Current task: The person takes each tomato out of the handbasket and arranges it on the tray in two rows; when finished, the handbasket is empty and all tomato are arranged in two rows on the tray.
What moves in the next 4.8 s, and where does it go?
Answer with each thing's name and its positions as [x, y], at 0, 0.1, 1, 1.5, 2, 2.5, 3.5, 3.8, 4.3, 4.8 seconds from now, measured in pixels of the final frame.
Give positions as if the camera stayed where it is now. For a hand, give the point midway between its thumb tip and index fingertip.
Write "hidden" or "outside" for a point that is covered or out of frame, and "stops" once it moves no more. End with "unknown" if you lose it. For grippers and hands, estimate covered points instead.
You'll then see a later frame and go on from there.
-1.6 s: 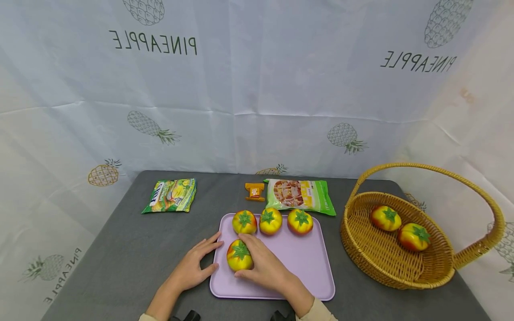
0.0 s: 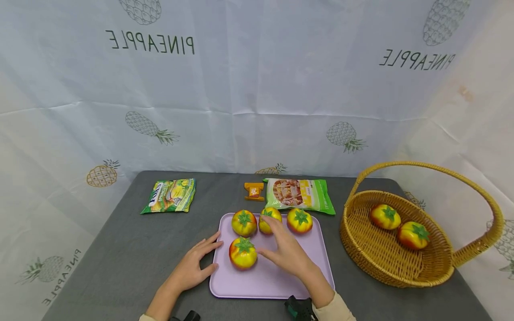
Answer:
yellow-red tomato: [385, 217] [385, 217] [385, 217] [385, 217] [385, 217] [383, 215] [382, 214] [380, 212] [378, 207] [375, 203]
right hand: [259, 236] [268, 229] [362, 202] [392, 189] [392, 198] [389, 205] [385, 213] [382, 210] [380, 205] [378, 201]

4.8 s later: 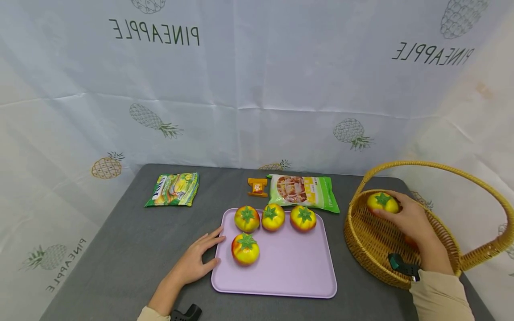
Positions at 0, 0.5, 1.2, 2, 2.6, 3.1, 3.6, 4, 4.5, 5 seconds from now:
yellow-red tomato: [383, 204] [381, 204] [353, 220] [302, 231] [278, 247] [274, 250] stops
right hand: [384, 201] [383, 202] [353, 218] [300, 232] [275, 247] [270, 251] [269, 252] [271, 251] [275, 248] [290, 238]

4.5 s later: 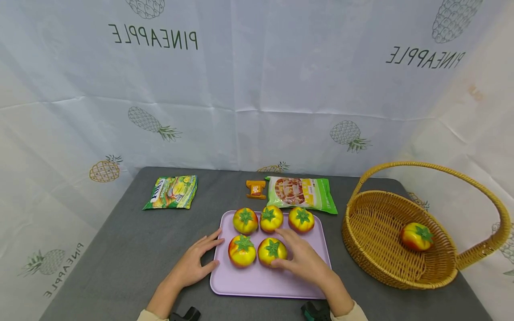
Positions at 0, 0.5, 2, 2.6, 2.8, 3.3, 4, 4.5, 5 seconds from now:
yellow-red tomato: [416, 237] [416, 237] [416, 237] [414, 237] [414, 237] [412, 238] [405, 238] [402, 237] [400, 233]
right hand: [273, 250] [288, 239] [416, 226] [423, 228] [423, 230] [420, 234] [411, 233] [407, 233] [404, 228]

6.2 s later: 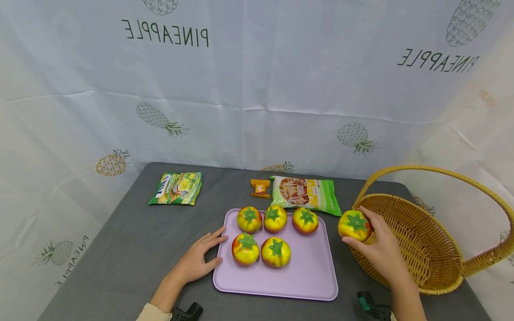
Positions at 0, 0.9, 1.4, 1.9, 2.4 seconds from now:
yellow-red tomato: [355, 226] [317, 243] [309, 250] [307, 252] hidden
right hand: [355, 225] [315, 243] [305, 250] [303, 253] unknown

